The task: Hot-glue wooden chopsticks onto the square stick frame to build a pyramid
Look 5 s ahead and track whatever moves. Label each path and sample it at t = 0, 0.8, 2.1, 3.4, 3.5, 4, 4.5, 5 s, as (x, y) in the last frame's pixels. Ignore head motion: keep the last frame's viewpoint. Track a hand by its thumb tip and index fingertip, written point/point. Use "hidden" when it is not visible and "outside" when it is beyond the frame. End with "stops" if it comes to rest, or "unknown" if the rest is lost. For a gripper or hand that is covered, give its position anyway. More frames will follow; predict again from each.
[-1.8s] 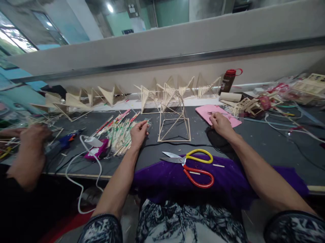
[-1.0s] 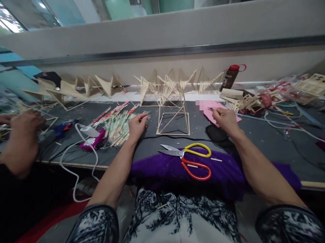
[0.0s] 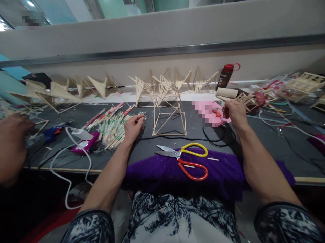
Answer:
left hand: (143, 119)/(144, 116) (144, 119)/(145, 116) (154, 102)/(154, 98) (156, 102)/(156, 97) stops
right hand: (225, 105)/(224, 109) (214, 109)/(214, 108) unknown

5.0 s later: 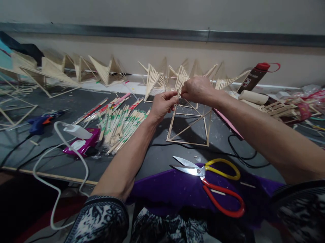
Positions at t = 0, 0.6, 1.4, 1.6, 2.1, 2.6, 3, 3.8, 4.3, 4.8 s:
left hand: (179, 100)/(180, 94) (180, 101)/(181, 94) (179, 101)/(178, 95) (180, 100)/(179, 96) (179, 101)/(181, 94) (179, 100)/(181, 95) (179, 101)/(180, 94) (179, 101)/(180, 94) (178, 98)/(177, 95) (171, 89)/(170, 85)
right hand: (180, 94)/(183, 95) (186, 93)/(186, 95) (186, 93)/(186, 94) (185, 93)/(186, 94) (183, 93)/(184, 95) (183, 94)/(184, 95) (181, 95)/(182, 95) (182, 94)/(184, 94) (191, 84)/(189, 88) (264, 81)/(245, 85)

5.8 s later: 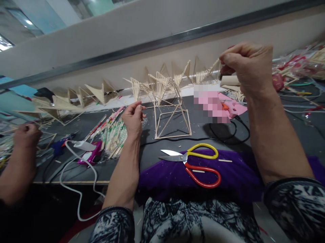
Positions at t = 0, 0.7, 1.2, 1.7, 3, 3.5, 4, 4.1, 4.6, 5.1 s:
pink hot glue gun: (224, 104) (224, 104) (224, 104) (224, 104) (224, 104) (224, 104) (224, 104) (226, 101) (226, 97) (225, 101)
left hand: (141, 106)/(141, 103) (216, 97)/(220, 68) (110, 165)/(119, 169) (175, 113)/(174, 105) (174, 103)/(172, 97) (178, 112)/(174, 103) (181, 109)/(177, 102) (182, 110)/(178, 102) (174, 108)/(172, 104) (235, 132)/(235, 127)
right hand: (223, 57)/(221, 60) (217, 62)/(213, 66) (254, 36)/(259, 57) (198, 79)/(199, 82) (222, 80)/(224, 89) (226, 105)/(235, 108) (226, 107)/(234, 108) (229, 106)/(235, 107) (227, 100)/(232, 105) (226, 105)/(231, 106)

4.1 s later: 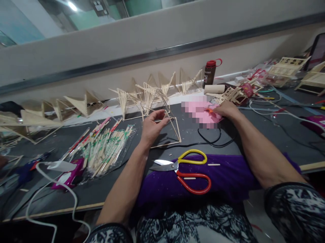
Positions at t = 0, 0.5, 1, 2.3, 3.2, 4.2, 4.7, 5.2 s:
pink hot glue gun: (210, 109) (210, 105) (209, 108) (205, 98) (195, 108) (194, 106) (195, 99) (187, 98)
wooden chopstick: hidden hidden hidden hidden (164, 113) (161, 109) (165, 100) (164, 101)
left hand: (170, 120)/(166, 112) (162, 118)/(160, 114) (219, 137)/(219, 132) (164, 116)/(164, 110) (168, 116)/(166, 112) (159, 108)/(159, 106) (168, 103)/(169, 99) (170, 105)/(171, 102)
right hand: (213, 112)/(219, 113) (211, 107)/(216, 111) (211, 112)/(215, 112) (199, 108)/(197, 106) (190, 112)/(189, 113) (190, 108)/(190, 112) (191, 103)/(193, 107) (187, 102)/(190, 105)

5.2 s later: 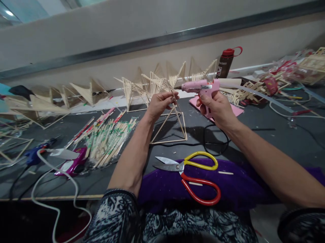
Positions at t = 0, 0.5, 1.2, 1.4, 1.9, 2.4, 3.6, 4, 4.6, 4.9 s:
pink hot glue gun: (204, 88) (200, 89) (199, 91) (199, 91) (199, 91) (200, 90) (228, 80) (222, 103) (225, 106) (225, 106)
wooden chopstick: (172, 93) (171, 94) (171, 94) (171, 94) (170, 94) (171, 95) (171, 94) (171, 93) (164, 86) (162, 93)
left hand: (178, 98)/(179, 94) (178, 99)/(179, 98) (177, 99)/(179, 98) (177, 99)/(179, 98) (177, 99)/(179, 97) (176, 99)/(178, 97) (176, 98)/(177, 96) (175, 97)/(176, 94) (174, 90)/(174, 94) (170, 98)/(169, 100)
right hand: (199, 94)/(202, 98) (196, 97)/(200, 100) (195, 99)/(199, 102) (195, 99)/(199, 103) (196, 100)/(199, 104) (196, 100)/(200, 103) (225, 84)/(226, 88) (225, 104)/(234, 106) (171, 92)/(170, 89) (173, 96)/(170, 99)

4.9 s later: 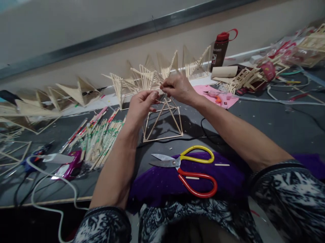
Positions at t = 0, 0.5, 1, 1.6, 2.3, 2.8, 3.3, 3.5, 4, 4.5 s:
wooden chopstick: (151, 88) (149, 95) stops
left hand: (160, 93)/(160, 95) (172, 106)/(168, 105) (170, 108)/(168, 108) (170, 109)/(168, 109) (167, 108)/(166, 109) (168, 108)/(166, 110) (168, 109)/(167, 111) (169, 110)/(167, 112) (169, 110)/(167, 114) (169, 110)/(167, 114)
right hand: (164, 90)/(162, 93) (164, 95)/(162, 98) (166, 101)/(163, 106) (167, 104)/(165, 109) stops

